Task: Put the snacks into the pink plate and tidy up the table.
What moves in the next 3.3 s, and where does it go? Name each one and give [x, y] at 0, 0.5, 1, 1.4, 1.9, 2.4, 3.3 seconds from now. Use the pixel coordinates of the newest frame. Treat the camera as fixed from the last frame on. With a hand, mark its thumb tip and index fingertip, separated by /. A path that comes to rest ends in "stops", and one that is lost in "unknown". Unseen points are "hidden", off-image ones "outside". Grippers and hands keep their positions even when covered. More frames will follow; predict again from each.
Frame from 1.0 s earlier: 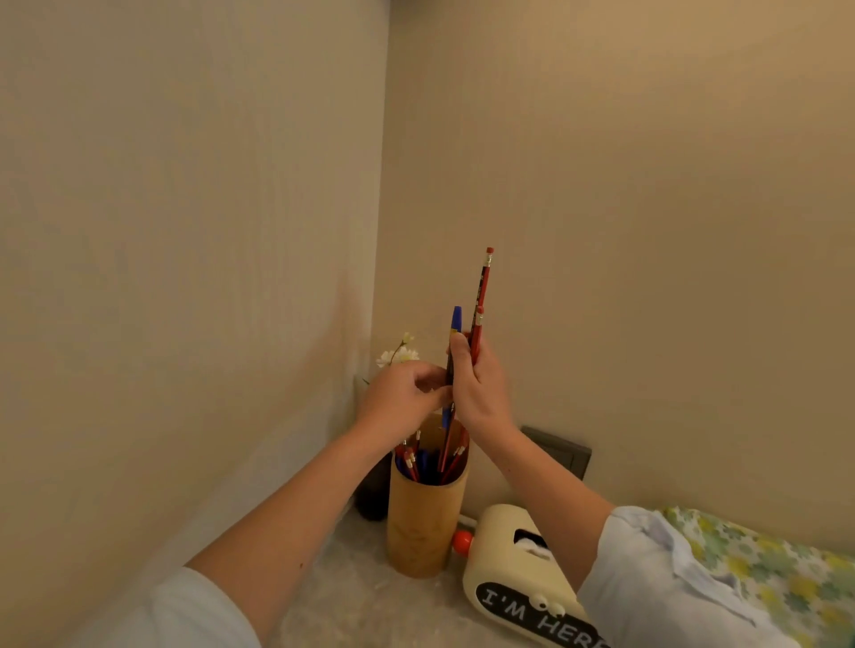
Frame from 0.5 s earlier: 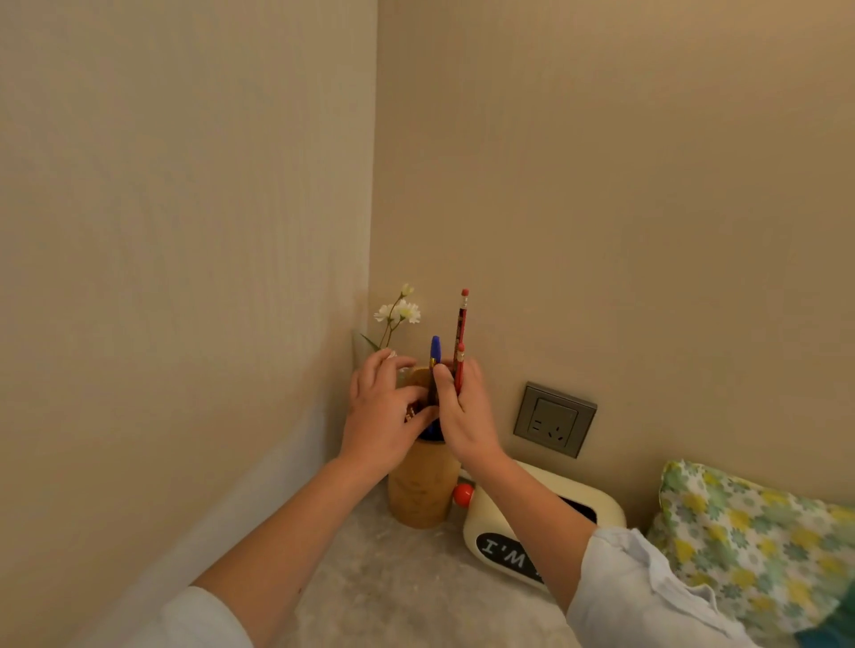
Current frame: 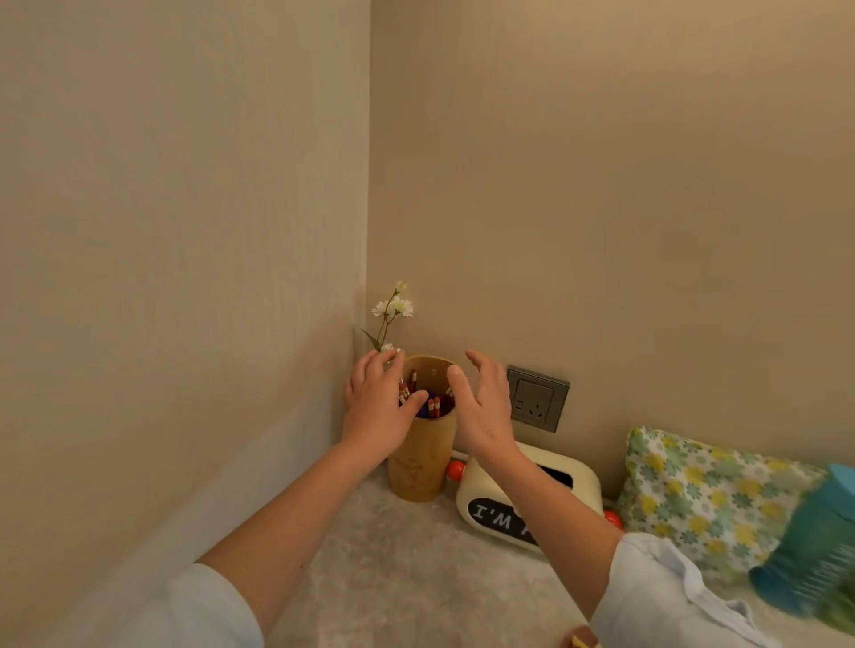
pink plate of snacks: [584, 640] [584, 640] outside outside outside outside outside
left hand: [423, 385]/[400, 344] [525, 501]/[514, 462] outside/[564, 619] outside outside outside outside
right hand: [455, 365]/[467, 348] [556, 499]/[557, 473] outside/[717, 644] outside outside outside outside

